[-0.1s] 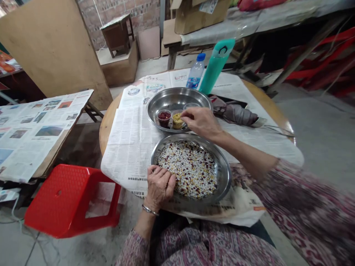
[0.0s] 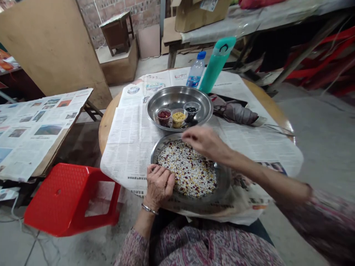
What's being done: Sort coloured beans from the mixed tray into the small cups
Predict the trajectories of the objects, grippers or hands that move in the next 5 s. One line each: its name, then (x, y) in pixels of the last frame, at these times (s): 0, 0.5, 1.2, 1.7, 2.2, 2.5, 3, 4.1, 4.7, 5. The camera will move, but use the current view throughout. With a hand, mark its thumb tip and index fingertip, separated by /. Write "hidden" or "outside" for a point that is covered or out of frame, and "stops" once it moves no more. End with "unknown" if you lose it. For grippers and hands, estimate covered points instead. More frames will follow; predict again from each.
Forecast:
left hand: (173, 173)/(174, 180) (172, 173)/(174, 180) (172, 173)/(170, 167) stops
right hand: (185, 139)/(182, 141) (188, 157)/(183, 159) (187, 165)/(183, 165) (180, 186)/(175, 185) (195, 170)/(190, 167) (180, 182)/(171, 179) (182, 146)/(176, 144) (191, 159)/(186, 156) (196, 183)/(192, 188) (182, 172)/(174, 170)

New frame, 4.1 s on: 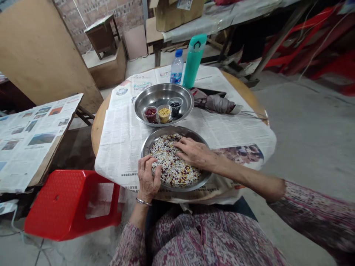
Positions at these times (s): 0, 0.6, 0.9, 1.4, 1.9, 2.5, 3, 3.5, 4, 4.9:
right hand: (178, 152)/(174, 149) (184, 172)/(180, 177) (170, 164)/(163, 163) (173, 148)/(168, 146) (175, 163)/(171, 164) (176, 166)/(168, 167) (187, 170)/(182, 176) (173, 174)/(167, 178) (169, 145)/(163, 142) (168, 154)/(167, 151)

